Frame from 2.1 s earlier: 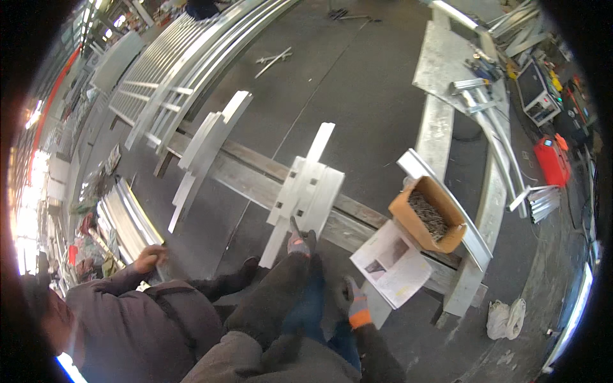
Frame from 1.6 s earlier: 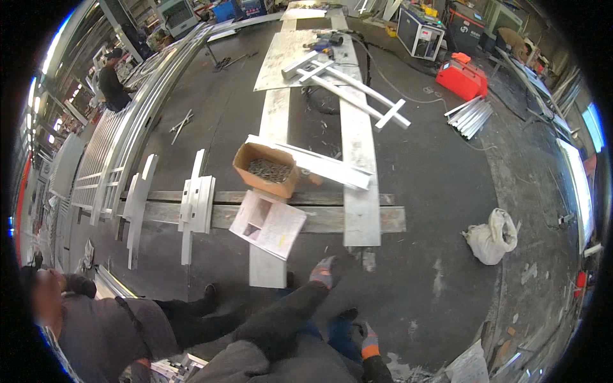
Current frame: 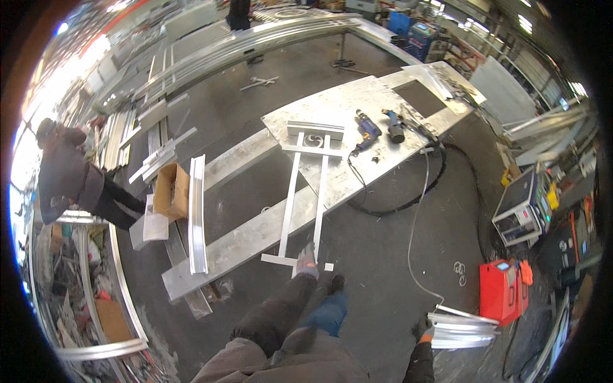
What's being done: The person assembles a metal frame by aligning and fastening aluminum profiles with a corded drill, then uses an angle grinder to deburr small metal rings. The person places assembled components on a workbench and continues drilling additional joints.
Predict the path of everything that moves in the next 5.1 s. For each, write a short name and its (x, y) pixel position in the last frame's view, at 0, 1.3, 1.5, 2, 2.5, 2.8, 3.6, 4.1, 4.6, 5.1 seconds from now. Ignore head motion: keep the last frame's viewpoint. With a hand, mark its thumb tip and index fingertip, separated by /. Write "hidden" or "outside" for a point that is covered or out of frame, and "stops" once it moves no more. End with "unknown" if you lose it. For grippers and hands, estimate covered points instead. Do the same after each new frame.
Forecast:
ladder-shaped aluminum frame: (306, 194) (305, 186) (304, 184) (279, 137) (303, 135) (304, 131) (304, 126) (305, 139) (302, 147) (303, 151)
small metal bracket: hidden hidden hidden hidden hidden (367, 162) (351, 150) (352, 166) hidden hidden
left hand: (314, 260)/(309, 244) (336, 204)/(325, 207) (333, 210)/(324, 205) (262, 166)/(267, 166) (290, 146)/(290, 147) (290, 139)/(294, 133) (349, 151)/(345, 150) (343, 176)/(337, 168) (331, 189)/(326, 184) (330, 184)/(327, 183)
right hand: (416, 325)/(416, 327) (379, 147)/(377, 150) (375, 128)/(373, 131) (361, 133)/(357, 134) (361, 176)/(361, 173) (365, 162)/(363, 165) (358, 148)/(353, 152) (354, 166)/(350, 166) (343, 170)/(345, 170) (337, 174)/(339, 172)

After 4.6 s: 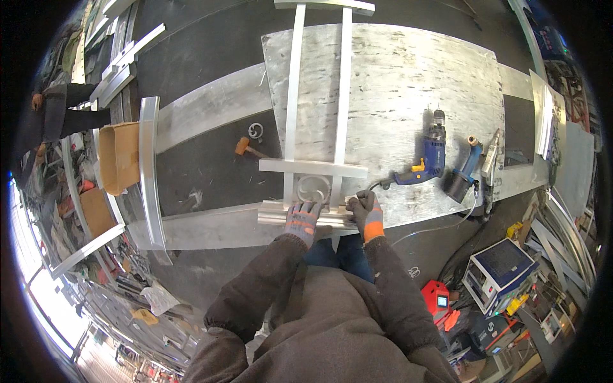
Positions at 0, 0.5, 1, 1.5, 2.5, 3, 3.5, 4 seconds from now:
ladder-shaped aluminum frame: (317, 115) (318, 117) (317, 121) (317, 120) (310, 115) (306, 115) (305, 101) (310, 103)
dark blue corded drill: (434, 154) (434, 154) (434, 154) (434, 154) (434, 154) (434, 154) (435, 158) (458, 181)
left hand: (319, 221)/(319, 205) (325, 204)/(323, 196) (327, 204)/(323, 197) (328, 203)/(324, 196) (325, 195)/(327, 182) (320, 190)/(334, 188) (314, 193)/(329, 190) (325, 193)/(337, 190)
right hand: (352, 201)/(356, 197) (342, 198)/(347, 190) (343, 202)/(347, 198) (340, 199)/(345, 195) (334, 195)/(343, 190) (329, 194)/(343, 189) (402, 176)/(411, 181) (441, 200)/(437, 196)

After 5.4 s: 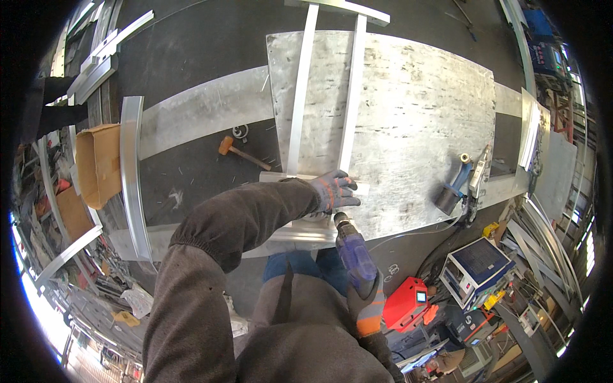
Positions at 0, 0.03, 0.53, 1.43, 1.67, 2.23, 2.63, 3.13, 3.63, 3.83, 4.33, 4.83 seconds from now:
dark blue corded drill: (355, 257) (355, 256) (353, 253) (355, 242) (353, 240) (432, 244) (420, 158) (409, 152) (414, 160) stops
left hand: (338, 201)/(355, 204) (339, 201)/(356, 204) (337, 203)/(357, 203) (336, 209)/(352, 206) (334, 207)/(350, 204) (331, 209)/(349, 204) (268, 208)/(266, 196) (86, 163)/(87, 160) (99, 129)/(98, 129) (90, 148)/(89, 148) (150, 211)/(152, 214) (349, 245)/(347, 243)
right hand: (352, 284)/(371, 267) (351, 283)/(370, 266) (346, 280)/(364, 261) (346, 277)/(365, 254) (345, 274)/(365, 250) (418, 261)/(413, 254) (418, 167)/(411, 164) (417, 161)/(413, 162) (413, 173)/(406, 180) (410, 170)/(407, 173) (419, 184)/(415, 178) (368, 249)/(366, 251)

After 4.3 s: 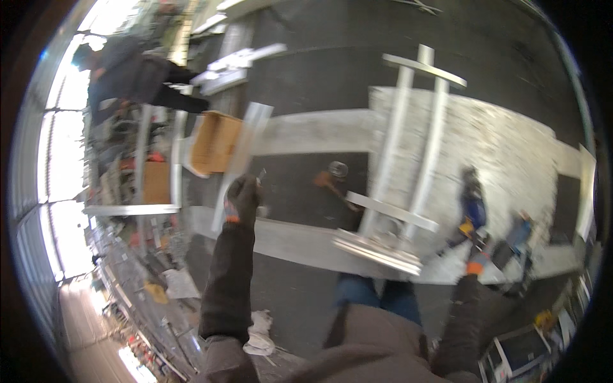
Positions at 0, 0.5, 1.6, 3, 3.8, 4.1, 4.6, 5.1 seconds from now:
blue and black pneumatic rivet gun: (513, 239) (513, 239) (513, 239) (412, 294) (415, 285) (416, 283) (404, 282) (389, 281)
left hand: (255, 183)/(256, 187) (406, 274)/(405, 273) (394, 246)/(395, 236) (395, 242)/(394, 231) (402, 247)/(397, 233) (402, 247)/(397, 233) (394, 248)/(394, 233) (391, 246)/(389, 236)
right hand: (481, 240)/(479, 234) (422, 280)/(420, 284) (416, 256)/(423, 249) (407, 289)/(411, 285) (404, 280)/(409, 276) (405, 279)/(410, 274) (397, 276)/(405, 271) (386, 282)/(397, 276)

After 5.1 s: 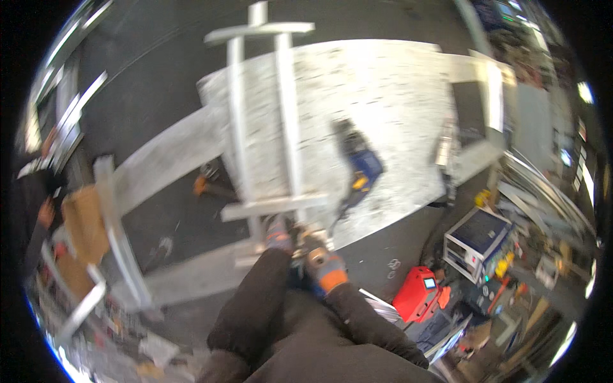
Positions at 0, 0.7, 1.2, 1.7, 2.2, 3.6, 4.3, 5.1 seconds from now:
ladder-shaped aluminum frame: (265, 139) (258, 134) (256, 134) (258, 140) (327, 133) (465, 112) (478, 123) (478, 123)
dark blue corded drill: (363, 163) (363, 163) (363, 163) (363, 163) (363, 163) (363, 163) (363, 163) (401, 147)
blue and black pneumatic rivet gun: (311, 261) (309, 258) (442, 184) (416, 154) (421, 158) stops
stack of aluminum profiles with square holes: (67, 129) (67, 129) (67, 129) (67, 129) (67, 129) (67, 129) (67, 129) (200, 140)
left hand: (295, 230)/(287, 221) (280, 218)/(277, 215) (283, 236)/(270, 229) (289, 237)/(277, 238) (273, 258)/(259, 252) (432, 238)/(432, 224) (354, 255)/(339, 249) (211, 142)/(213, 121)
right hand: (309, 266)/(317, 253) (304, 258)/(315, 238) (439, 187)/(443, 177) (412, 145)/(418, 135) (498, 172)/(524, 156) (465, 180)/(468, 179) (444, 168)/(449, 158) (394, 180)/(389, 180)

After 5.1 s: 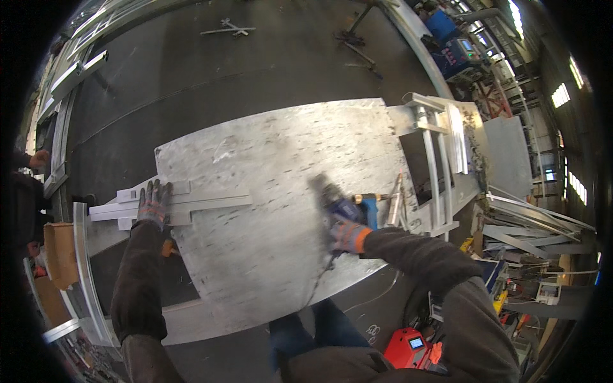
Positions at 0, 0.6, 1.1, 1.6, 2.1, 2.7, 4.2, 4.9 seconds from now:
dark blue corded drill: (342, 211) (365, 191) (392, 196) stops
blue and black pneumatic rivet gun: (370, 209) (370, 209) (370, 209) (372, 206) (438, 251) (473, 197) (470, 189) (470, 189)
stack of aluminum profiles with square holes: (163, 204) (212, 219) (255, 217) (255, 220) (255, 220) (255, 220) (243, 226) (253, 232)
left hand: (162, 206)/(166, 188) (223, 239)/(211, 193) (270, 236)/(249, 202) (357, 234)/(342, 226) (413, 279)/(411, 273) (401, 258)/(391, 249) (208, 242)/(188, 236) (255, 252)/(243, 239)
right hand: (339, 245)/(335, 246) (357, 225)/(354, 223) (402, 233)/(413, 226) (400, 233)/(408, 222) (423, 274)/(425, 257) (472, 202)/(469, 200) (363, 231)/(363, 201) (318, 208)/(305, 190)

